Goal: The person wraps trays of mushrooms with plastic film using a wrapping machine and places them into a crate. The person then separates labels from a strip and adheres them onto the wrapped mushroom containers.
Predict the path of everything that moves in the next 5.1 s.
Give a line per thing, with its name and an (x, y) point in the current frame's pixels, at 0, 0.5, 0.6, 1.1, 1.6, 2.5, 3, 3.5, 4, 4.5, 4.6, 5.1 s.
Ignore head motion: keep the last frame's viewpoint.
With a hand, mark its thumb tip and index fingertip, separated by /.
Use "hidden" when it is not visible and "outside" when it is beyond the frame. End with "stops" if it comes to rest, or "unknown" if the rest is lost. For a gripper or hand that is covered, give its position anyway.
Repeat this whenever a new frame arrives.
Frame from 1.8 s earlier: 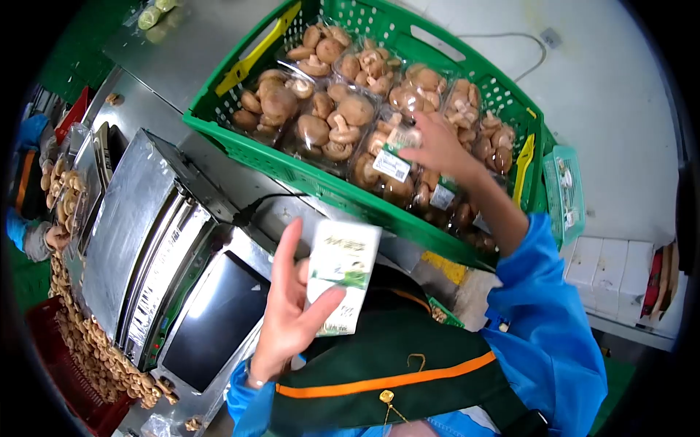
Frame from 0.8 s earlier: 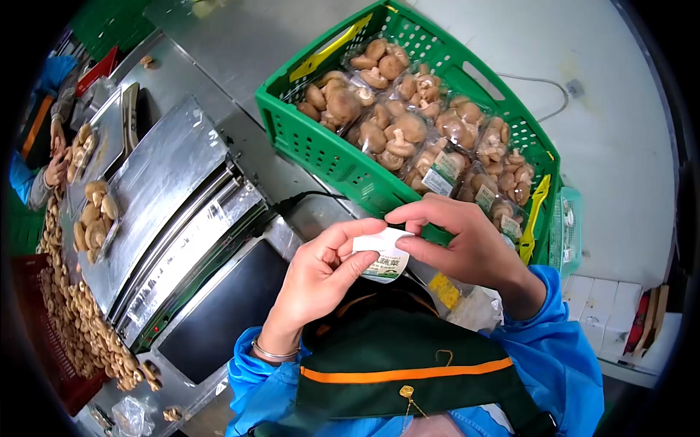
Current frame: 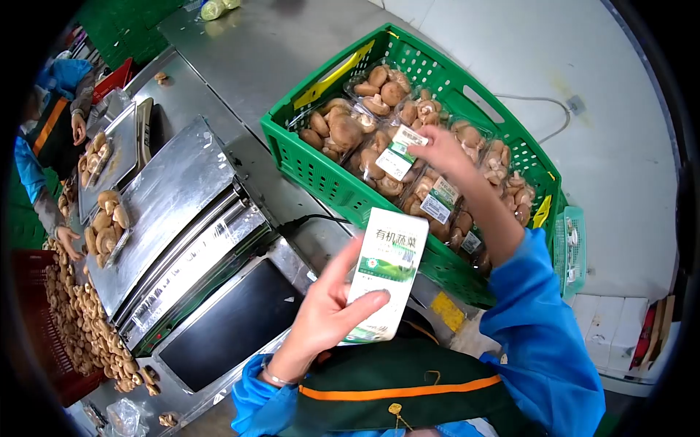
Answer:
strip of green and white labels: (385, 275) (392, 299) (382, 295) (330, 280) (367, 252) (409, 247) (442, 248) (445, 224) (464, 246) (477, 258) (480, 289) (525, 298)
green and white label: hidden hidden (401, 247) (336, 130) stops
green and white label: hidden hidden hidden hidden (370, 183) (392, 80) stops
green and white label: hidden hidden hidden hidden hidden (442, 143) (432, 114) stops
green and white label: hidden hidden hidden hidden hidden hidden hidden (464, 149) (483, 129) (467, 133) stops
left hand: (386, 294)/(368, 239) (385, 296)/(387, 279) (384, 297)/(377, 297) (324, 293)/(313, 248) (370, 270)/(375, 262) (401, 270)/(403, 276) (431, 261)/(444, 226) (441, 275)/(423, 226) (459, 291)/(461, 277) (470, 288)/(465, 233) (479, 272)/(470, 223) (519, 284)/(519, 270)
right hand: (408, 152)/(410, 141) (415, 294)/(399, 274) (414, 229)/(414, 223) (345, 140)/(359, 108) (391, 155)/(388, 148) (458, 122)/(461, 124) (479, 210)/(471, 161) (474, 129)/(469, 130) (491, 120)/(488, 115) (522, 196)/(500, 189) (504, 276)/(501, 262) (536, 294)/(546, 272)

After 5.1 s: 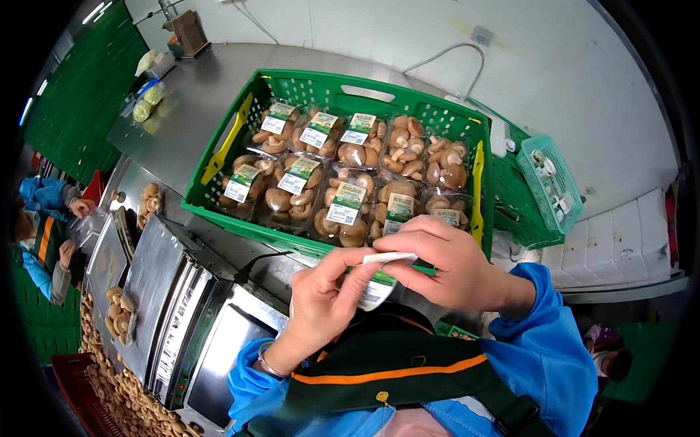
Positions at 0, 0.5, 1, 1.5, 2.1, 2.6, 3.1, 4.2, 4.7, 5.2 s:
strip of green and white labels: (378, 281) (370, 261) (412, 299) (351, 313) outside outside hidden hidden hidden hidden
clear tray of mushrooms: (119, 316) (119, 316) (119, 316) (119, 316) (119, 316) (119, 316) (131, 318) (124, 332) (127, 326) (129, 327)
left hand: (371, 267)/(370, 253) (370, 285)/(337, 225) (400, 284)/(402, 280) (352, 333)/(340, 299) outside outside (124, 356)/(103, 352) (134, 332)/(120, 322) (113, 330)/(110, 320) (112, 332)/(109, 322)
right hand: (392, 273)/(384, 247) (413, 144)/(413, 131) (423, 285)/(408, 267) (457, 150)/(454, 124) (236, 362)/(216, 349) (138, 313)/(136, 295) (135, 300)/(135, 293) (151, 304)/(150, 299) (148, 325)/(142, 325) (150, 322)/(147, 316)

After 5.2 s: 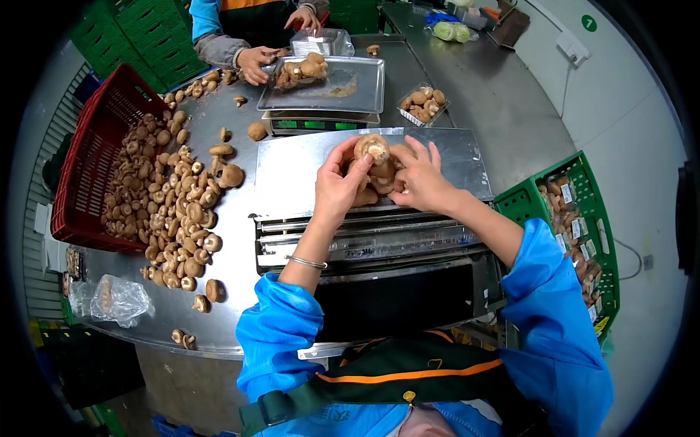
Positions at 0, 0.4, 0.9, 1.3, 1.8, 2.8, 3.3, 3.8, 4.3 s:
clear tray of mushrooms: (374, 173) (379, 176) (389, 177) (382, 176) (382, 176) (394, 201) (396, 290) (386, 357) (570, 248)
left hand: (370, 157)/(363, 140) (384, 211)/(410, 182) (386, 208)/(372, 151) (305, 245)/(295, 235) (310, 257)/(308, 269) (340, 166)/(358, 174) (334, 292)/(341, 302) (354, 348)/(363, 356) (519, 263)/(522, 253)
right hand: (398, 198)/(404, 191) (495, 238)/(493, 210) (400, 194)/(407, 153) (486, 213)/(489, 213) (476, 241)/(485, 250) (438, 161)/(415, 173) (456, 273)/(445, 272) (409, 351)/(404, 342) (613, 258)/(601, 242)

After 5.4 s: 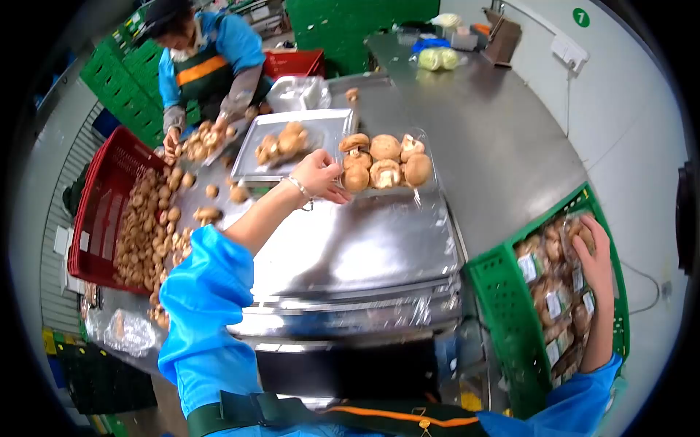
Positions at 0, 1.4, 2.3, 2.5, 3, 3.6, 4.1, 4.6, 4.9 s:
clear tray of mushrooms: (384, 163) (340, 258) (355, 367) (349, 405) (335, 428) (587, 275) (592, 283) (584, 268) (578, 270)
left hand: (340, 166)/(335, 168) (305, 220)/(319, 225) (287, 355)/(294, 364) (254, 379)/(266, 389) (336, 403)/(349, 398) (229, 221)/(229, 214) (575, 251)/(596, 250) (560, 247)/(584, 236) (485, 285)/(505, 259)
right hand: (578, 241)/(586, 219) (358, 219)/(358, 229) (412, 359)/(412, 345) (444, 384)/(444, 374) outside/(365, 419) (612, 267)/(601, 264) (610, 272)/(608, 274) (599, 254)/(617, 263) (588, 254)/(599, 246)

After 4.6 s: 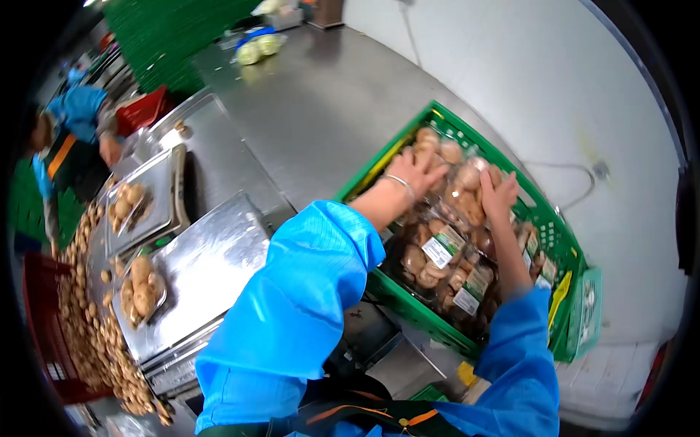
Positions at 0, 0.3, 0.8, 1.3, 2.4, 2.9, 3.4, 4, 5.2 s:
clear tray of mushrooms: (141, 290) (141, 290) (149, 292) (164, 317) (163, 301) (174, 329) (252, 386) (295, 432) hidden
left hand: (418, 189)/(446, 164) (273, 293)/(261, 265) (138, 327)/(126, 305) (153, 344)/(141, 318) (103, 279)/(117, 275) (121, 335)/(141, 322) (196, 405)/(206, 406) (257, 430)/(270, 430) unknown
right hand: (483, 173)/(515, 172) (466, 179)/(479, 164) (170, 290)/(175, 267) (178, 332)/(157, 296) (138, 231)/(143, 237) (160, 299)/(180, 301) (272, 372)/(274, 363) (294, 431)/(289, 422) (449, 115)/(456, 99)

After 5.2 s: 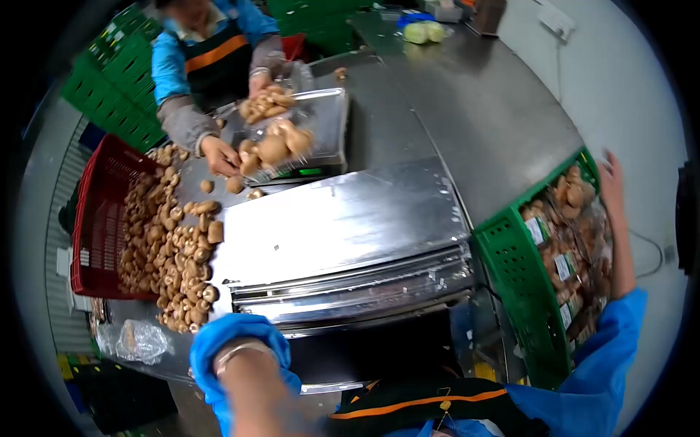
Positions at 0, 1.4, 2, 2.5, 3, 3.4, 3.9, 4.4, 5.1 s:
clear tray of mushrooms: (275, 147) (328, 223) (337, 217) (337, 217) (336, 270) (368, 339) (371, 392) (557, 366) (608, 316)
clear tray of mushrooms: (267, 105) (267, 105) (267, 105) (267, 105) (267, 105) (267, 105) (267, 105) (267, 105) (273, 122)
left hand: outside (274, 306)/(263, 298) (261, 330)/(257, 341) (270, 175)/(287, 175) (259, 252)/(293, 256) (294, 345)/(303, 349) (328, 389)/(333, 391) (481, 415)/(501, 390) (246, 143)/(245, 145)
right hand: (601, 162)/(605, 151) (349, 252)/(355, 243) (435, 301)/(443, 307) (353, 159)/(348, 167) (367, 228)/(363, 235) (412, 323)/(406, 316) (398, 386)/(398, 377) (587, 379)/(585, 355) (619, 291)/(625, 293)

